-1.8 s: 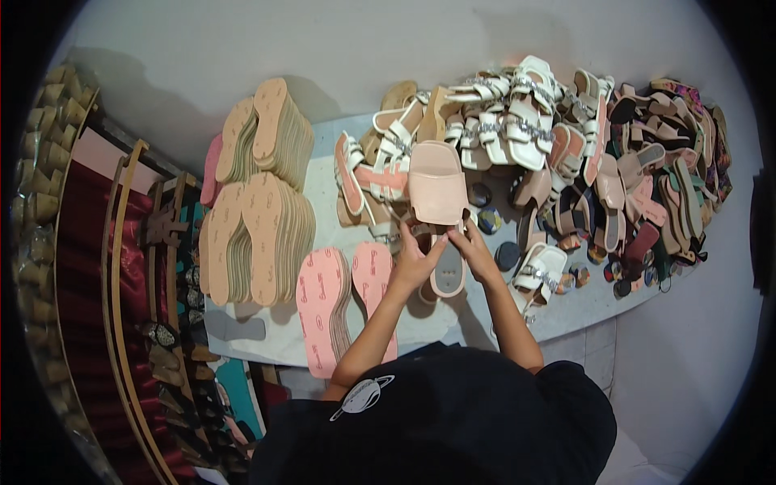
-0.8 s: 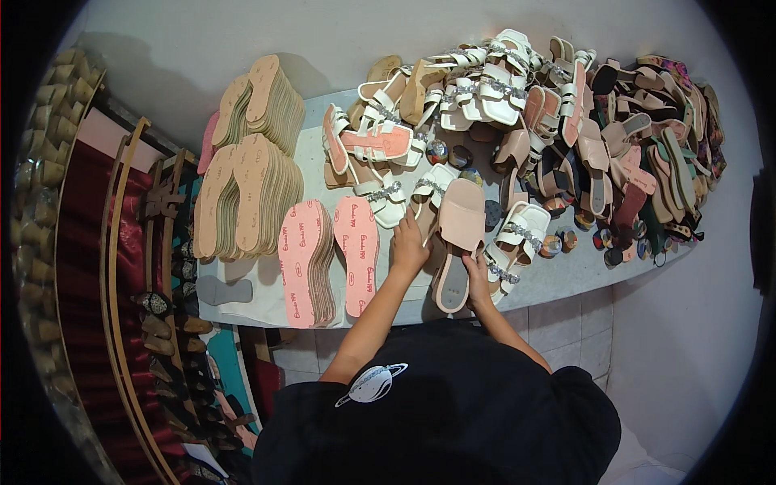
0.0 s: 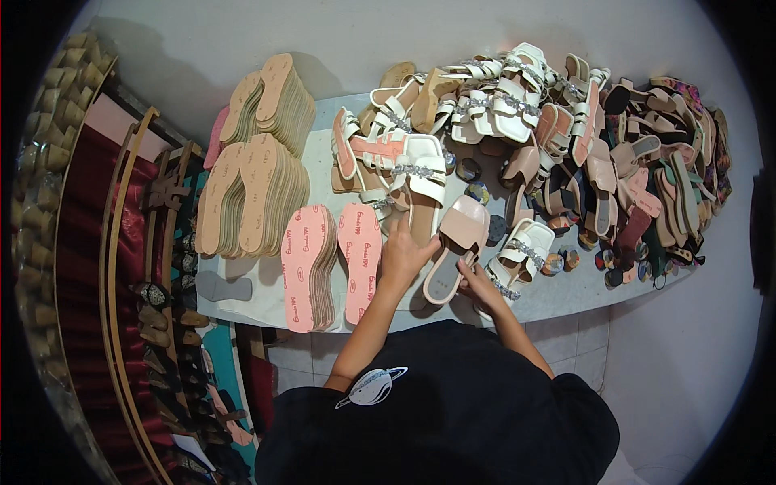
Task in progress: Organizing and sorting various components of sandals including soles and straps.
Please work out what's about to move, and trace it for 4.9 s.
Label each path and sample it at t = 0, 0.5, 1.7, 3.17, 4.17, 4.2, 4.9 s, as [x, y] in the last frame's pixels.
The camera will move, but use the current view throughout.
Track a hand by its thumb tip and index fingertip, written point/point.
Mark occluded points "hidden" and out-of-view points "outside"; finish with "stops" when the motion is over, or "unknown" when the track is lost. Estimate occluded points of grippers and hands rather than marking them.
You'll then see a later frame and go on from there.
pair of beige block-heel mules: [456, 249] [427, 255] stops
white sandal with jeweled straps: [423, 186] [428, 173] [545, 83] stops
white sandal with pink insole: [344, 143] [344, 143] [352, 148] [517, 7] [538, 29] stops
white sandal with pink insole: [380, 150] [380, 150] [393, 165] [529, 70] hidden hidden hidden
white slingback sandal: [394, 108] [394, 108] [394, 108] [394, 108] [387, 110] [388, 110] [393, 89]
left hand: [435, 241]/[404, 215] [438, 217]/[412, 194] [368, 165]/[345, 166] [524, 31]/[505, 32] [390, 130]/[358, 107] [392, 132]/[358, 103] [403, 112]/[386, 92]
right hand: [465, 259]/[464, 264] [430, 191]/[429, 189] [400, 166]/[418, 152] [536, 73]/[550, 75] [417, 132]/[444, 119] [419, 130]/[448, 119] [418, 113]/[439, 91]

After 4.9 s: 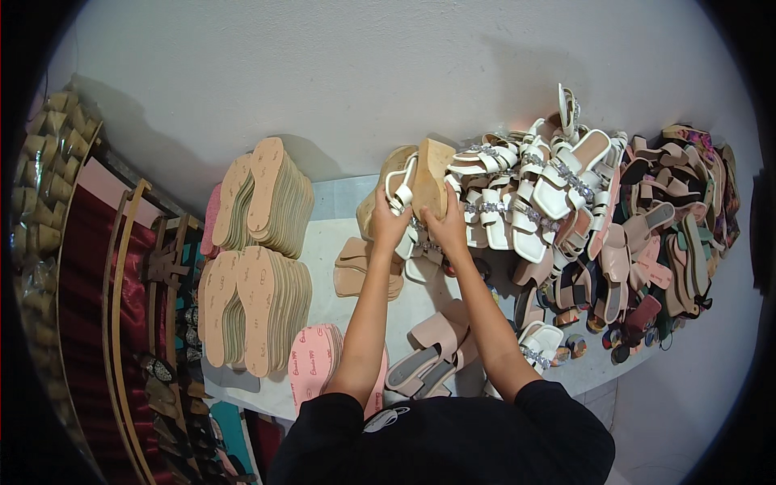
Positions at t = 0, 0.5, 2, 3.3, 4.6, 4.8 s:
white slingback sandal: [400, 186] [452, 167] [588, 127] [588, 127] hidden hidden
white sandal with wooden heel: [432, 179] [499, 147] [628, 139] hidden hidden hidden
tan sandal sole: [382, 188] [382, 188] [382, 188] [382, 177] [609, 92] [602, 98]
pair of white jeweled sandals: [420, 252] [420, 252] [420, 252] [412, 226] [587, 126] [583, 125]
left hand: [411, 208]/[391, 183] [464, 198]/[429, 164] [495, 161]/[459, 140] [388, 204]/[365, 188] [597, 98]/[580, 76] [595, 111]/[581, 95]
right hand: [427, 210]/[451, 182] [492, 208]/[528, 159] [553, 152]/[585, 133] [417, 223]/[426, 227] [609, 111]/[606, 125] [614, 110]/[622, 122]

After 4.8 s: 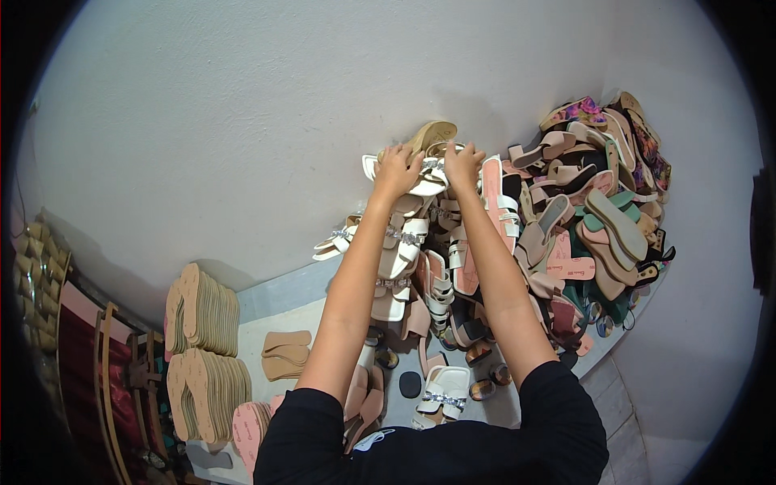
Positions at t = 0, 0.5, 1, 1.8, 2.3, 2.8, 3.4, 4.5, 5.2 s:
pair of beige block-heel mules: [365, 403] [365, 403] [365, 403] [380, 404] [378, 406] [381, 409] [383, 405] [381, 406] [303, 336]
left hand: [422, 158]/[411, 148] [392, 220]/[383, 205] [346, 378]/[330, 366] [381, 412]/[348, 387] [388, 420]/[352, 396] [384, 427]/[368, 397] [387, 432]/[382, 424] [370, 421]/[384, 418] [284, 349]/[302, 345]
right hand: [451, 143]/[470, 148] [454, 188]/[460, 179] [381, 381]/[392, 363] [390, 418]/[410, 394] [396, 404]/[397, 396] [385, 415]/[392, 398] [396, 400]/[393, 399] [383, 417]/[401, 408] [305, 336]/[321, 330]

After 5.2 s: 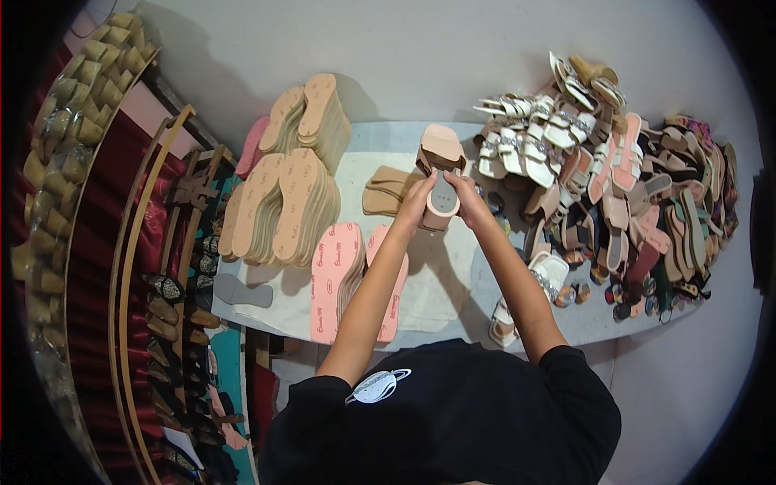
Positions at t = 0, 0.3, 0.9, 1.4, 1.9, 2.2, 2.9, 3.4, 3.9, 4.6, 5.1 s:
pair of beige block-heel mules: [441, 173] [411, 141] [409, 140] [393, 142] [388, 142] [388, 143] [387, 144] [386, 144] [382, 144] [388, 139] [389, 141]
small stack of tan insoles: [392, 193] [392, 193] [398, 204] [399, 217] stops
left hand: [433, 174]/[441, 180] [409, 138]/[416, 143] [387, 189]/[389, 173] [387, 215]/[384, 211] [380, 148]/[387, 156] [379, 148]/[386, 154] [378, 148]/[384, 153] [378, 144]/[383, 150] [368, 143]/[376, 148] [378, 145]/[385, 151] [380, 146]/[386, 153]
right hand: [445, 173]/[452, 179] [415, 135]/[414, 144] [409, 136]/[415, 147] [393, 136]/[407, 144] [391, 142]/[401, 149] [391, 142]/[401, 148] [393, 144]/[403, 150] [392, 142]/[404, 150] [391, 145]/[399, 152] [397, 143]/[397, 149] [399, 146]/[398, 152]

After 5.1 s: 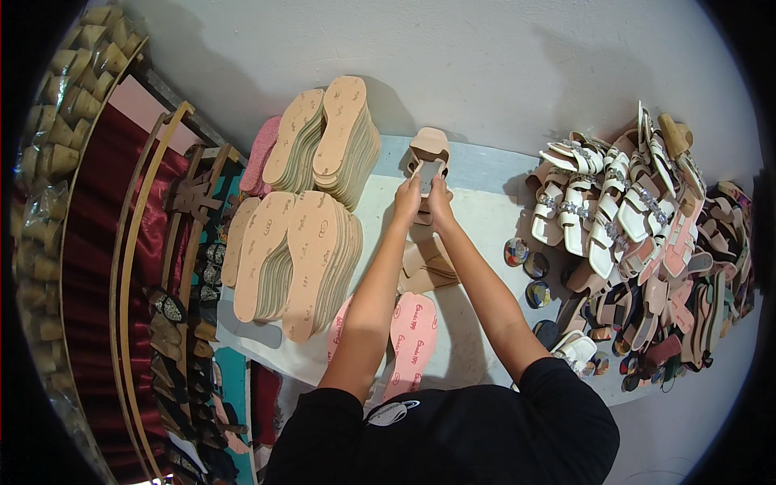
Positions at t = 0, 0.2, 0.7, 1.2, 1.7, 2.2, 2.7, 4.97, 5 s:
small stack of tan insoles: [427, 264] [427, 264] [427, 264] [430, 268] [426, 270] [425, 274] [438, 273] [552, 370] [552, 370]
left hand: [416, 175]/[421, 180] [413, 175]/[420, 180] [391, 200]/[392, 206] [413, 254]/[404, 231] [415, 251]/[413, 239] [403, 272]/[406, 259] [424, 272]/[431, 240] [568, 309]/[550, 298] [569, 309]/[550, 298]
right hand: [438, 175]/[435, 178] [434, 175]/[434, 178] [444, 225]/[445, 215] [429, 260]/[431, 239] [430, 259]/[430, 249] [431, 276]/[422, 255] [436, 270]/[436, 251] [567, 339]/[577, 327] [567, 339]/[578, 326]

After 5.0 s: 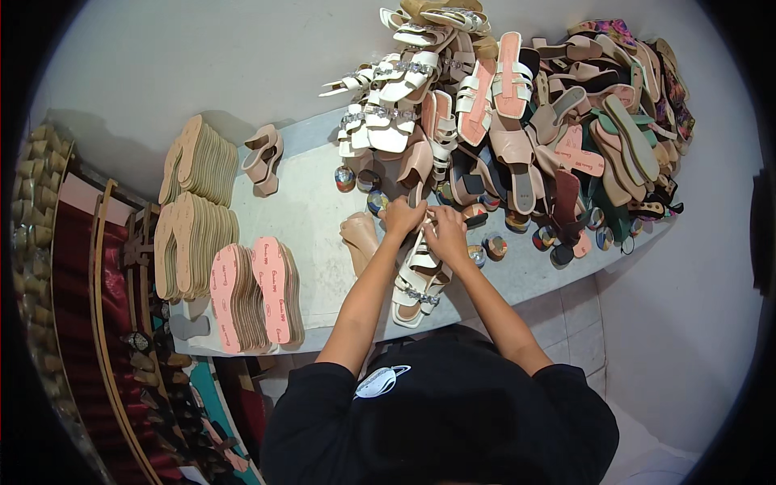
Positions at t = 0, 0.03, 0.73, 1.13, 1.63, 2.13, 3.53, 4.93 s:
beige mule with grey insole: [416, 173] [416, 173] [409, 179] [410, 177] [430, 205] [415, 228] [413, 216] [405, 219]
beige mule with grey insole: [467, 177] [467, 177] [467, 177] [467, 177] [467, 177] [467, 177] [464, 154] [451, 206]
left hand: [423, 203]/[407, 203] [423, 202]/[407, 203] [419, 205]/[398, 212] [412, 208]/[388, 205] [416, 220]/[405, 224] [399, 228]/[381, 185] [397, 198]/[392, 185] [387, 201]/[384, 192]
right hand: [425, 227]/[429, 211] [424, 226]/[430, 210] [414, 244]/[432, 205] [406, 245]/[431, 203] [427, 276]/[441, 242] [438, 301]/[438, 261] [476, 161]/[485, 162] [469, 216]/[472, 210]

